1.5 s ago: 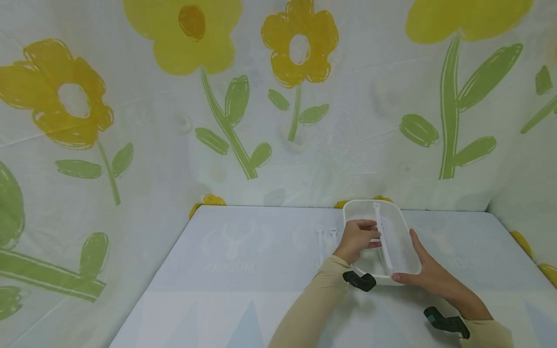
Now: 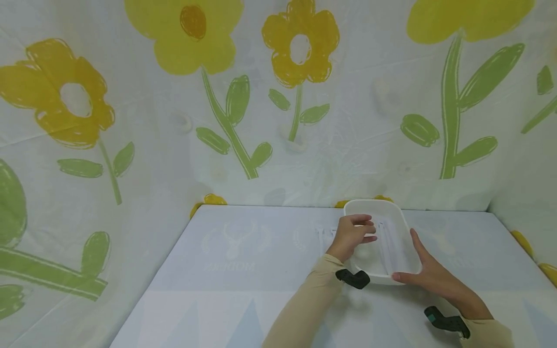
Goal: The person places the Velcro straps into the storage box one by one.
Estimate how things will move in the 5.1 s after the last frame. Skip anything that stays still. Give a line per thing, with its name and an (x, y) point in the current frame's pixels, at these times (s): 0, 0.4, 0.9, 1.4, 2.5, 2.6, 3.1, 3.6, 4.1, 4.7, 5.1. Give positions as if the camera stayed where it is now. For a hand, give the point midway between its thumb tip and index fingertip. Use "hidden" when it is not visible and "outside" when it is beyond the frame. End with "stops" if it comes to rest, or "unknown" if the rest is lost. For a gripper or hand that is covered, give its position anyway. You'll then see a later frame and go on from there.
left hand: (374, 225) (354, 216) (328, 213) (314, 219) (311, 230) (311, 231) (315, 239) (317, 245) (320, 251) (310, 252) (309, 255)

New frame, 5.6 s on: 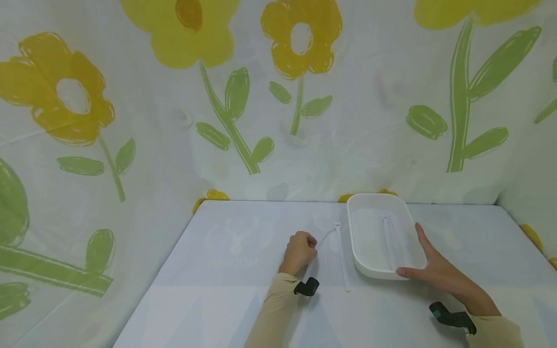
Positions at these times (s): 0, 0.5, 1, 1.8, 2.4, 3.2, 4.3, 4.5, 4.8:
white Velcro strap: (316, 247) (315, 246) (316, 244) (319, 239) (323, 235) (329, 229) (343, 223) (345, 222) (349, 222)
left hand: (313, 250) (313, 244) (314, 239) (316, 232) (320, 228) (326, 220) (340, 216) (343, 215) (347, 215)

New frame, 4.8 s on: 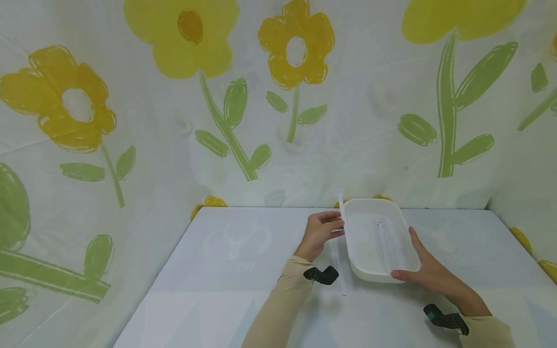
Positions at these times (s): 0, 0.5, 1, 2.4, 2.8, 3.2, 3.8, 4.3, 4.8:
white Velcro strap: (345, 226) (351, 228) (354, 230) (357, 233) (357, 232) (357, 234) (357, 243) stops
left hand: (343, 219) (349, 221) (351, 222) (354, 225) (354, 225) (354, 226) (353, 226) (338, 223) (315, 226)

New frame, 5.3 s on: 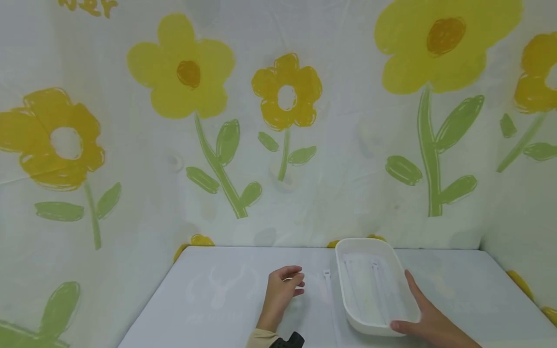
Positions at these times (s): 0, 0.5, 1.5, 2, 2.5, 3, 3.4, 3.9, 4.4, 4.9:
white Velcro strap: (332, 310) (332, 310) (332, 310) (332, 310) (332, 310) (332, 310) (333, 309) (328, 310) (318, 308) (318, 306)
left hand: (302, 273) (300, 276) (304, 283) (304, 284) (305, 288) (316, 298) (323, 304) (322, 306) (312, 308) (315, 313)

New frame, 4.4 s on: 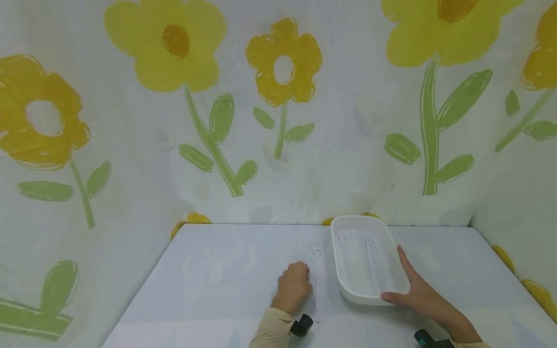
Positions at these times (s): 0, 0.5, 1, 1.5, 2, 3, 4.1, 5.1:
white Velcro strap: (312, 282) (313, 281) (310, 280) (309, 277) (306, 271) (317, 260) (342, 248) (357, 251)
left hand: (306, 282) (309, 286) (307, 282) (305, 277) (304, 266) (313, 254) (339, 241) (355, 247)

